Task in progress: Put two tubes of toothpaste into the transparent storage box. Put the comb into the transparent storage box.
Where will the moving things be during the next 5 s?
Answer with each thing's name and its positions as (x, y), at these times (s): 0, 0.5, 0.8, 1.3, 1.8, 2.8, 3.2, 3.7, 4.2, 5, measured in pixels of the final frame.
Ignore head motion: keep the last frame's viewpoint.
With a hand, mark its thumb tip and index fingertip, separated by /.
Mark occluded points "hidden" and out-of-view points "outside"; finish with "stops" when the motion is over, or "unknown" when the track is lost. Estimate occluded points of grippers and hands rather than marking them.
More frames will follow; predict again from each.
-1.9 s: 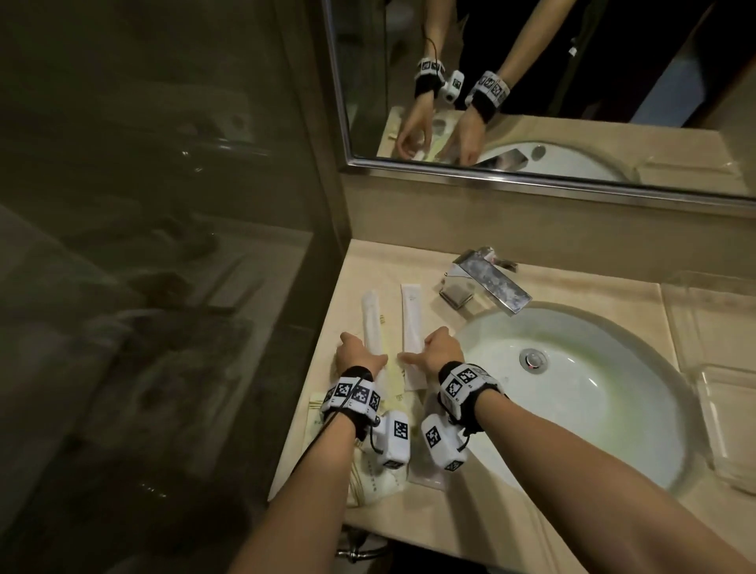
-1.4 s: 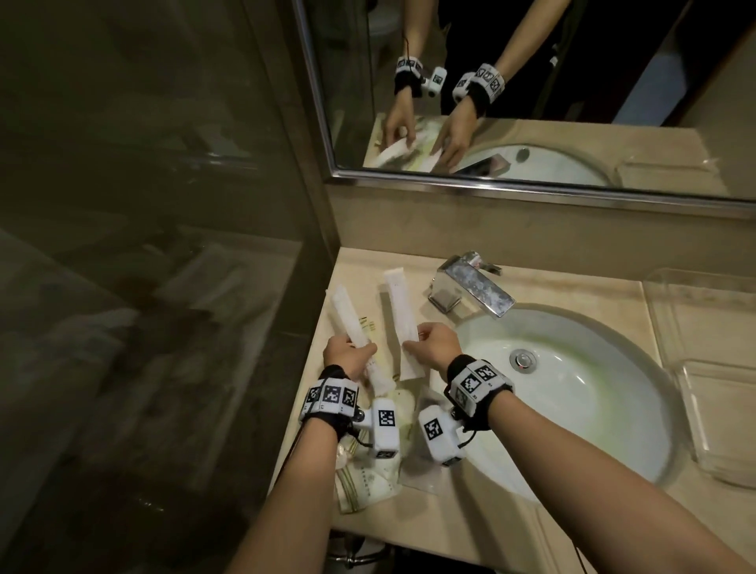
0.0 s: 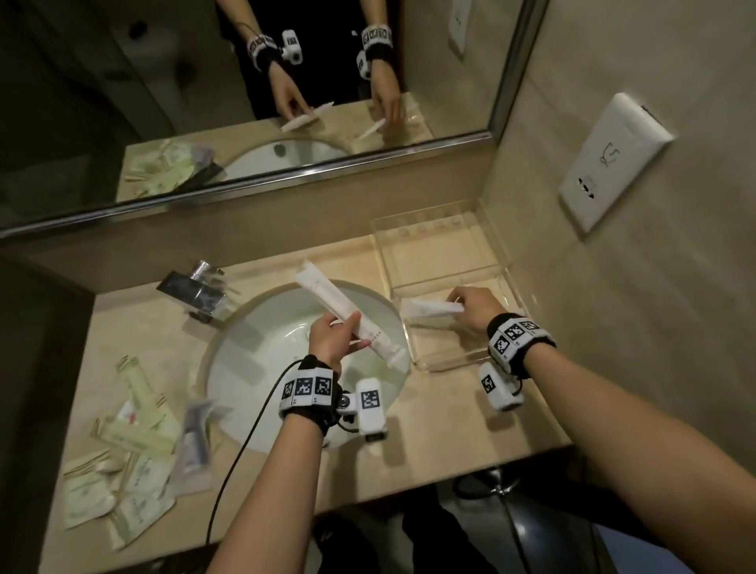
long white packet: (352, 317) (361, 320) (367, 317) (410, 303) (448, 323) (462, 340) (455, 342) stops
long white packet: (446, 309) (454, 337) (457, 345) (458, 342) (458, 342) hidden hidden hidden hidden hidden
left hand: (359, 315)/(357, 318) (369, 322)/(370, 326) (378, 318)/(378, 322) (430, 309)/(422, 309) (432, 330)/(421, 322) (432, 344)/(434, 334) (381, 327)/(381, 327) (195, 427)/(196, 426) (95, 485)/(99, 480) (104, 434)/(80, 419)
right hand: (457, 319)/(449, 309) (460, 335)/(455, 326) (463, 333)/(458, 334) (436, 322)/(438, 307) (485, 320)/(480, 315) (487, 335)/(485, 323) (431, 294)/(430, 292) (246, 366)/(248, 364) (149, 421)/(152, 415) (128, 424)/(144, 388)

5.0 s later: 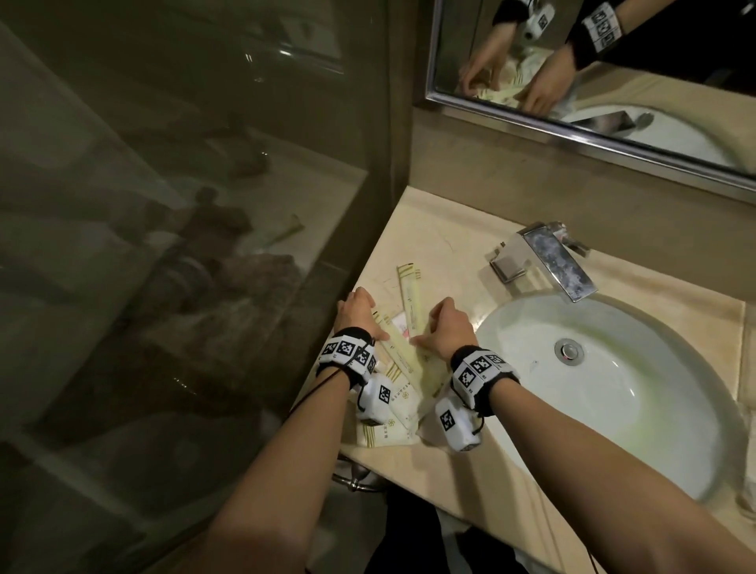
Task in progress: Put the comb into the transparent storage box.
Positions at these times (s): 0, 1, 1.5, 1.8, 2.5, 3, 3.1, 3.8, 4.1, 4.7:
long pale yellow packet: (396, 343) (414, 329) (462, 328) (543, 365) outside outside outside outside outside outside
long pale yellow packet: (412, 303) (430, 293) (515, 293) (563, 336) outside outside outside outside outside hidden
left hand: (388, 337)/(372, 308) (393, 306)/(391, 294) (456, 295)/(438, 282) (524, 340)/(516, 307) outside outside outside outside outside outside
right hand: (409, 341)/(433, 316) (445, 313)/(446, 304) (541, 333)/(532, 313) (613, 353)/(581, 346) outside outside outside outside outside outside

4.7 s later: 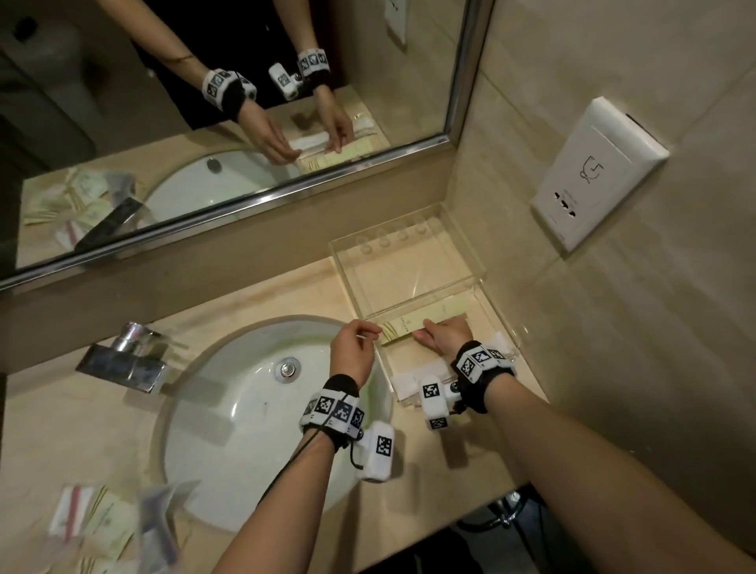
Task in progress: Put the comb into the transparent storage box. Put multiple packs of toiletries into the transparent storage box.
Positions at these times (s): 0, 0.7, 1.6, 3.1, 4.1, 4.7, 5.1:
pale yellow striped sachet: outside outside outside outside outside (235, 387) (337, 368)
pale yellow striped sachet: (109, 522) (109, 522) (109, 522) (99, 526) (115, 480) (375, 355) (424, 345)
left hand: (363, 341)/(380, 333) (406, 343)/(410, 335) (365, 340)/(365, 343) outside outside (245, 398)/(225, 386) (337, 373)/(318, 364)
right hand: (413, 328)/(420, 337) (442, 318)/(464, 309) (426, 310)/(430, 307) (86, 557)/(111, 499) (118, 483)/(125, 470) (384, 350)/(391, 343) (433, 336)/(445, 323)

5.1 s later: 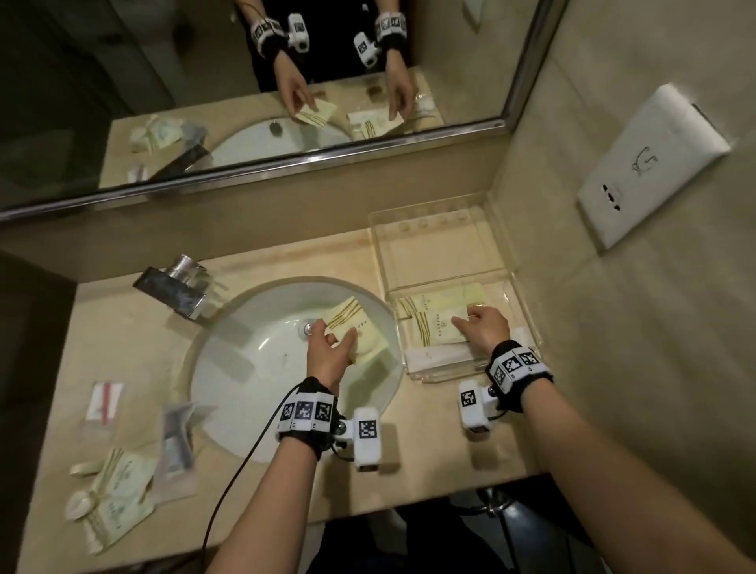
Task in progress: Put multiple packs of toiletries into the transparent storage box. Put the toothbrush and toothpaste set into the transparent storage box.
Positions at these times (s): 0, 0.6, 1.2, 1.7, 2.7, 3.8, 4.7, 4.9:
pale yellow striped sachet: (356, 328) (364, 324) (393, 311) (438, 314) (431, 325) (419, 321) stops
left hand: (355, 332)/(339, 322) (356, 324)/(351, 323) (391, 320)/(382, 312) (393, 318)/(402, 316) (406, 347)/(420, 325) (119, 499)/(129, 491) (119, 512)/(98, 494) (124, 518)/(108, 482)
right hand: (453, 318)/(468, 309) (436, 323)/(455, 316) (429, 299)/(429, 307) (456, 313)/(470, 305) (447, 327)/(454, 317) (179, 400)/(178, 398) (152, 456)/(172, 401) (150, 455)/(175, 405)

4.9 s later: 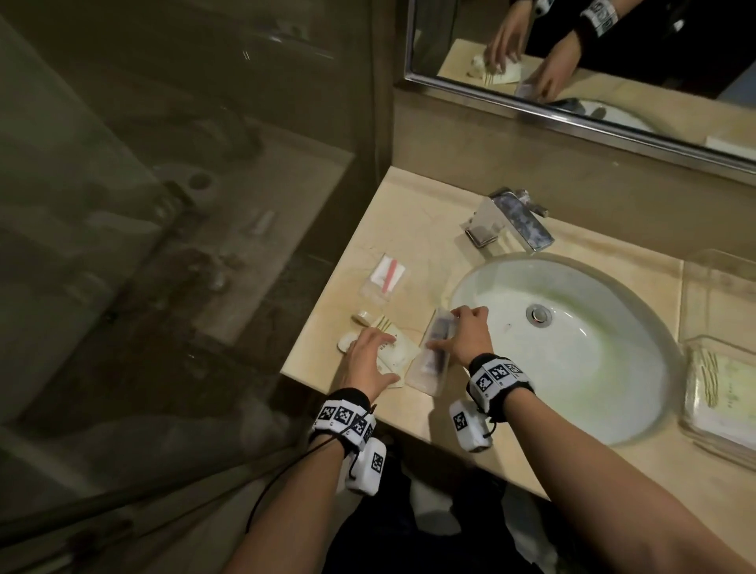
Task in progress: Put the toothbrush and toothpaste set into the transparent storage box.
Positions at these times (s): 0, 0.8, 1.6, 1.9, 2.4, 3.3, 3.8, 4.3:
translucent packet with dark item: (432, 352) (457, 327) (509, 328) (603, 335) outside outside outside outside
small red-striped zip bag: (386, 275) (390, 271) (452, 274) (554, 312) (732, 364) outside outside outside
left hand: (397, 381)/(395, 345) (396, 286)/(368, 260) (461, 288)/(447, 282) (564, 318)/(556, 313) outside outside outside outside
right hand: (428, 344)/(454, 315) (460, 302)/(476, 291) (520, 302)/(532, 294) (619, 316)/(627, 310) outside outside outside outside

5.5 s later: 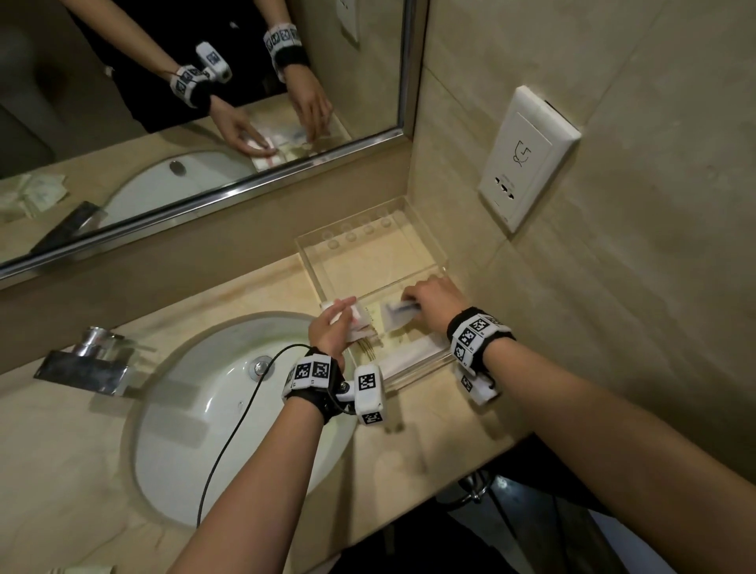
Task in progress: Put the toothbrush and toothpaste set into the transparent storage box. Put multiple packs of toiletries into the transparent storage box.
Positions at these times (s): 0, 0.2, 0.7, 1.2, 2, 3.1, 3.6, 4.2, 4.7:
translucent packet with dark item: (405, 314) (410, 320) (415, 323) hidden hidden (398, 340) hidden hidden hidden
small red-striped zip bag: (351, 320) (347, 322) (371, 306) (410, 301) (424, 314) (415, 331) hidden hidden hidden
cream striped sachet: outside outside outside outside outside outside outside outside (81, 561)
left hand: (352, 309)/(358, 299) (348, 315)/(355, 302) (385, 310)/(368, 280) (396, 300)/(390, 299) (393, 324)/(390, 318) (185, 428)/(194, 421) outside outside outside
right hand: (415, 310)/(406, 302) (431, 315)/(415, 308) (430, 306)/(415, 297) (422, 297)/(427, 291) (439, 315)/(448, 284) (233, 374)/(230, 366) (86, 550)/(87, 541) outside/(72, 563) outside/(80, 560)

